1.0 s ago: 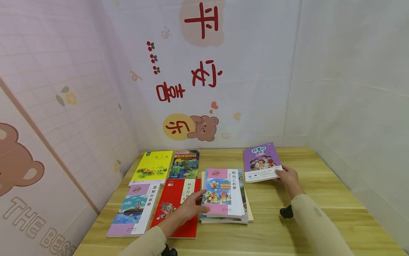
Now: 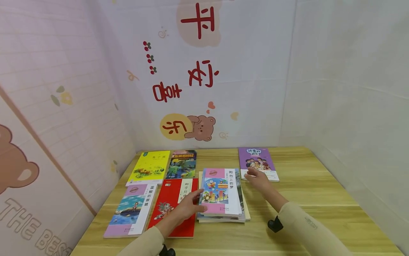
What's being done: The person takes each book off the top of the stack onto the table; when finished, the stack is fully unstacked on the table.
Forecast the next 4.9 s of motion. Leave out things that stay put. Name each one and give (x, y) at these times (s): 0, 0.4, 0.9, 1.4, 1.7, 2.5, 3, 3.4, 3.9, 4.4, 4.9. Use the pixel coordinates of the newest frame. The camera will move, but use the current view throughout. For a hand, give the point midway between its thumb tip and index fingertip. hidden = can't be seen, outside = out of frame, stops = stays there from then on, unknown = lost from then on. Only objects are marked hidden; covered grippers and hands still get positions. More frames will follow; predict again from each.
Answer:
pink and white book with colorful cartoon cover: (220, 191) (220, 191) (220, 191) (224, 191) (225, 190) (226, 190) (227, 190) (227, 189) (228, 184) (240, 173) (262, 164)
right hand: (248, 173) (240, 186) (239, 194) (239, 195) (240, 196) (240, 199) (242, 199) (243, 197) (247, 189) (258, 180) (278, 172)

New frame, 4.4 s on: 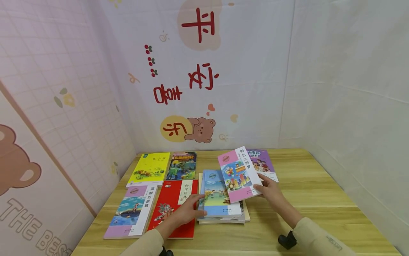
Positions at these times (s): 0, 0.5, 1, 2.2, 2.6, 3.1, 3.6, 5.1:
pink and white book with colorful cartoon cover: (240, 174) (261, 165) (280, 160) (287, 163) stops
light blue and white book with field cover: (219, 193) (219, 193) (219, 193) (219, 193) (219, 193) (219, 193) (219, 193) (231, 197)
right hand: (257, 181) (277, 173) (296, 168) (304, 163) (283, 164) (252, 179) (243, 196) (248, 201)

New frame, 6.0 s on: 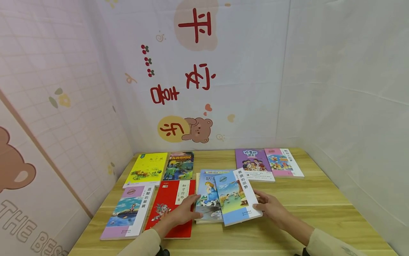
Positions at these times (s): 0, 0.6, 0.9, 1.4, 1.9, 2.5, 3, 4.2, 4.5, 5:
light blue and white book with field cover: (237, 197) (256, 196) (265, 200) (264, 202) (265, 206) stops
fairy tale book with girl in blue dress on cover: (210, 196) (210, 196) (210, 196) (210, 196) (210, 196) (210, 196) (210, 196) (215, 196) (214, 194) (218, 194)
right hand: (254, 199) (273, 200) (283, 205) (281, 208) (275, 201) (257, 198) (243, 201) (240, 193) (239, 194) (244, 192)

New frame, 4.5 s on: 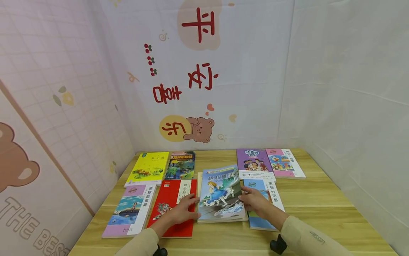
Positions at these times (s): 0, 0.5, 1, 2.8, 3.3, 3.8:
fairy tale book with girl in blue dress on cover: (222, 193) (228, 192) (240, 191) hidden hidden hidden
right hand: (241, 194) (246, 192) (260, 190) unknown

